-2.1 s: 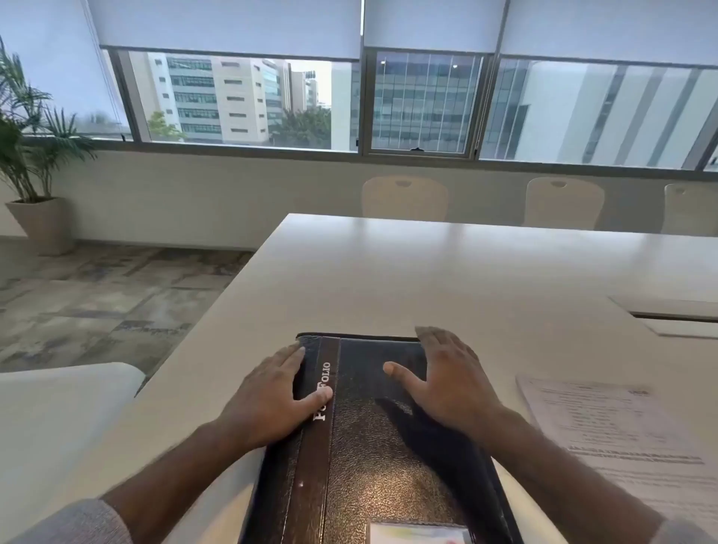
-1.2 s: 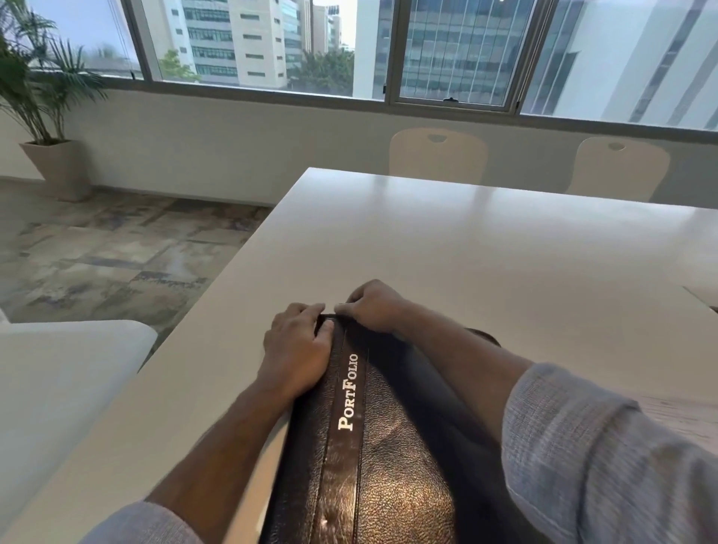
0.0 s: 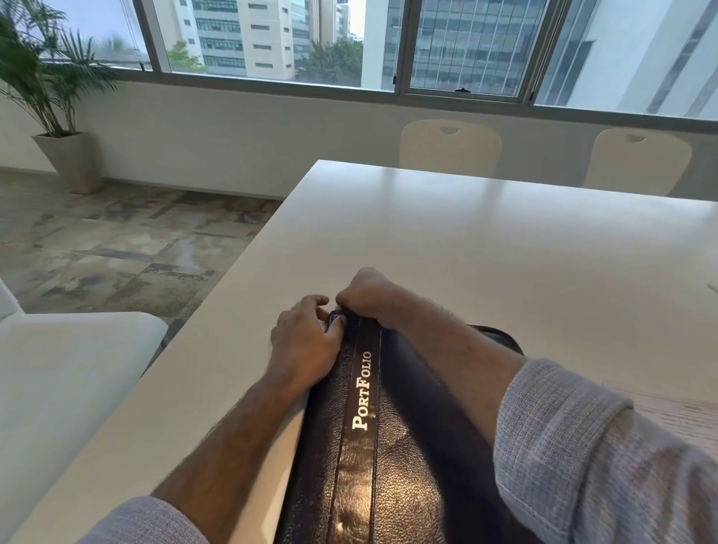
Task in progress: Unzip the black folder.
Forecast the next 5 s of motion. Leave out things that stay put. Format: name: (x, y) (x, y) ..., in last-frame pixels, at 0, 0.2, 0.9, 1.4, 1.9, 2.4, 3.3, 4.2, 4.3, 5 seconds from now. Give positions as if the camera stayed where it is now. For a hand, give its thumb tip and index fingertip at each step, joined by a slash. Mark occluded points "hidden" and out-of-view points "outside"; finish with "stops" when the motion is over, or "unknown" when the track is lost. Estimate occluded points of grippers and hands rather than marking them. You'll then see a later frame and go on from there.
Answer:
left hand: (340, 311)/(326, 294) (339, 311)/(337, 304) (335, 304)/(332, 314) (329, 296)/(333, 312) (363, 313)/(345, 311) (364, 316)/(340, 311) (361, 316)/(340, 314) stops
right hand: (345, 304)/(349, 305) (347, 304)/(352, 304) (346, 306)/(355, 307) (362, 302)/(367, 303) (379, 309)/(394, 313) (419, 315)/(438, 320) (485, 323)/(500, 335) (516, 348)/(508, 349) (516, 347)/(508, 350) (539, 394)/(533, 393)

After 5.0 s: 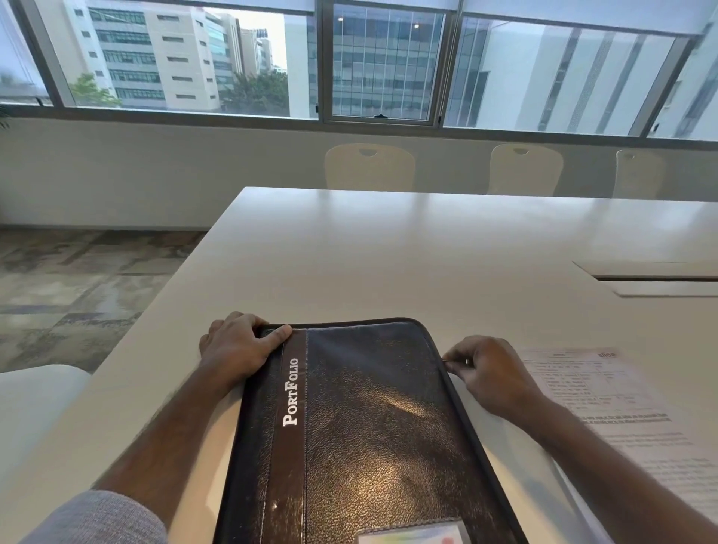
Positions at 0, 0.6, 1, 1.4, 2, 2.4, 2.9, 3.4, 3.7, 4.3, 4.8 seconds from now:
black leather zip folder: (351, 437) (354, 437) (362, 449) (360, 460) (360, 476) (362, 468) (361, 470) (365, 482) (367, 493) stops
left hand: (290, 323)/(270, 328) (289, 323)/(269, 327) (366, 479)/(345, 386) (374, 505)/(346, 394) (373, 496)/(341, 390) (375, 470)/(340, 375) (373, 463)/(338, 373) (364, 503)/(332, 405) outside/(306, 447) outside/(305, 444) outside/(305, 445)
right hand: (444, 364)/(439, 364) (470, 422)/(468, 424) (467, 414)/(464, 418) (475, 434)/(471, 436) (514, 521)/(510, 527) outside outside outside outside outside outside

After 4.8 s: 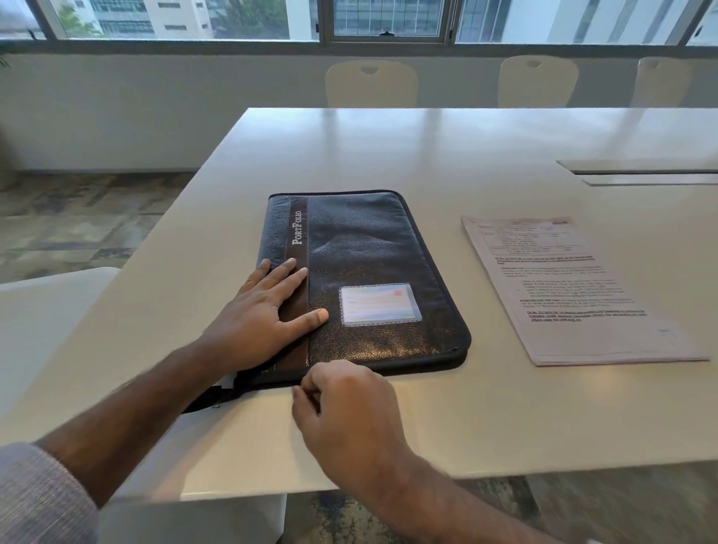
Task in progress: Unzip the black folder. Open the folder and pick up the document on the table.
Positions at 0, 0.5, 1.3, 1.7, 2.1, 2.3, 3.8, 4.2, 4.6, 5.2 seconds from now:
black leather zip folder: (348, 280) (348, 282) (344, 282) (341, 283) (334, 282) (343, 281) (290, 266) (265, 254) (256, 270) (254, 285)
left hand: (325, 314)/(306, 265) (326, 314)/(306, 265) (292, 342)/(295, 278) (292, 340)/(293, 278) (362, 337)/(363, 294) (436, 382)/(409, 291) (226, 275)/(204, 202) (248, 266)/(207, 192) (231, 253)/(184, 203) (228, 298)/(183, 278)
right hand: (290, 383)/(299, 391) (254, 390)/(263, 400) (220, 418)/(226, 426) (206, 408)/(226, 415) (385, 313)/(385, 345) (462, 288)/(451, 311) (369, 325)/(372, 283) (366, 324)/(371, 280) (375, 325)/(381, 280) (392, 313)/(399, 310)

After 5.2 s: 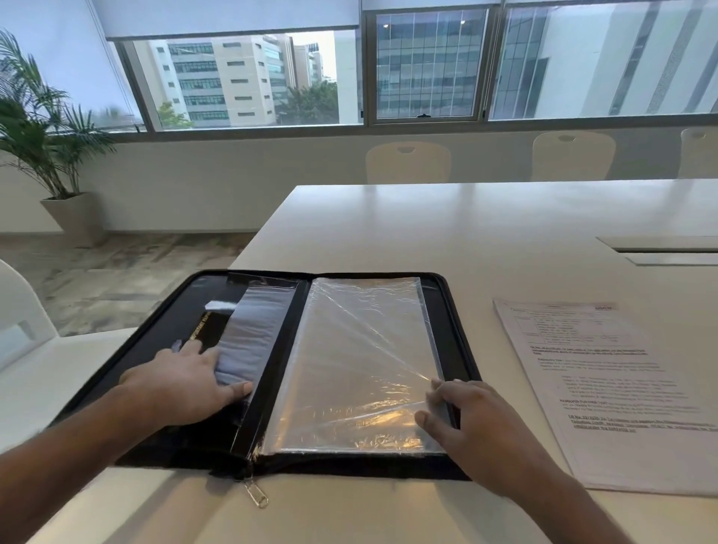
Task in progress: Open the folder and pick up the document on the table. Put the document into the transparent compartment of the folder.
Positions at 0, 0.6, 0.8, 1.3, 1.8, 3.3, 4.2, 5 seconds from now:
printed paper document: (606, 381) (606, 381) (606, 381) (606, 381) (606, 381) (540, 312) (403, 234) (378, 241)
left hand: (257, 379)/(220, 354) (262, 389)/(223, 359) (303, 377)/(276, 332) (511, 385)/(470, 368) (575, 373)/(533, 367) (477, 333)/(492, 330) (359, 237)/(365, 228) (338, 254)/(347, 246)
right hand: (415, 409)/(424, 403) (431, 414)/(438, 418) (453, 398)/(447, 383) (590, 367)/(587, 363) (641, 388)/(646, 381) (589, 333)/(578, 335) (456, 246)/(451, 230) (416, 250)/(443, 213)

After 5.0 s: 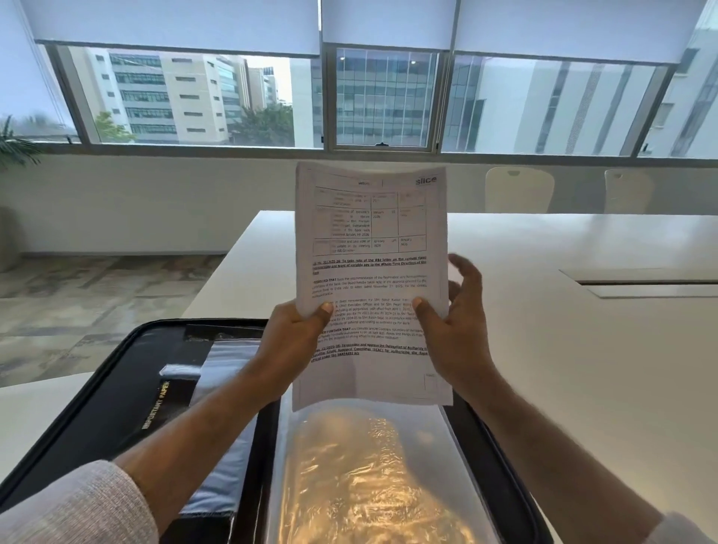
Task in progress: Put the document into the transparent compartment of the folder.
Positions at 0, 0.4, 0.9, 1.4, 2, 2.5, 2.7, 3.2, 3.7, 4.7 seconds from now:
printed paper document: (372, 286) (366, 290) (376, 284) (387, 271) (406, 253) (404, 230) (384, 226) (357, 272) (351, 280) (352, 311)
left hand: (329, 301)/(339, 292) (324, 273)/(348, 272) (342, 224)/(391, 250) (333, 285)/(332, 283) (323, 333)/(317, 331) (316, 330)/(316, 328) (318, 331)/(316, 327) (319, 320)/(317, 320) (348, 271)/(341, 265) (325, 311)/(316, 331)
right hand: (417, 297)/(447, 259) (385, 293)/(381, 295) (349, 260)/(360, 276) (385, 261)/(388, 267) (410, 249)/(407, 252) (399, 234)/(398, 237) (378, 235)/(373, 238) (353, 266)/(356, 268) (363, 273)/(356, 272) (383, 317)/(374, 302)

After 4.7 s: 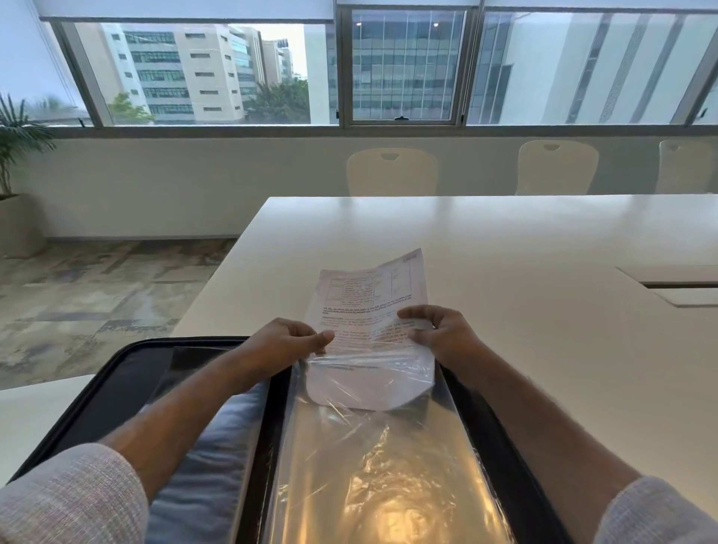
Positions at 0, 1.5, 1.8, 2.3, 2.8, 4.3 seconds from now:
printed paper document: (369, 331) (368, 331) (366, 333) (364, 339) (370, 344) (371, 360)
left hand: (335, 333)/(326, 354) (312, 330)/(306, 327) (316, 322)/(311, 334) (310, 339)/(312, 343) (377, 305)/(400, 295) (422, 312)/(435, 320)
right hand: (407, 336)/(396, 319) (414, 342)/(425, 310) (414, 342)/(422, 312) (417, 337)/(428, 312) (422, 340)/(430, 312) (423, 335)/(434, 308)

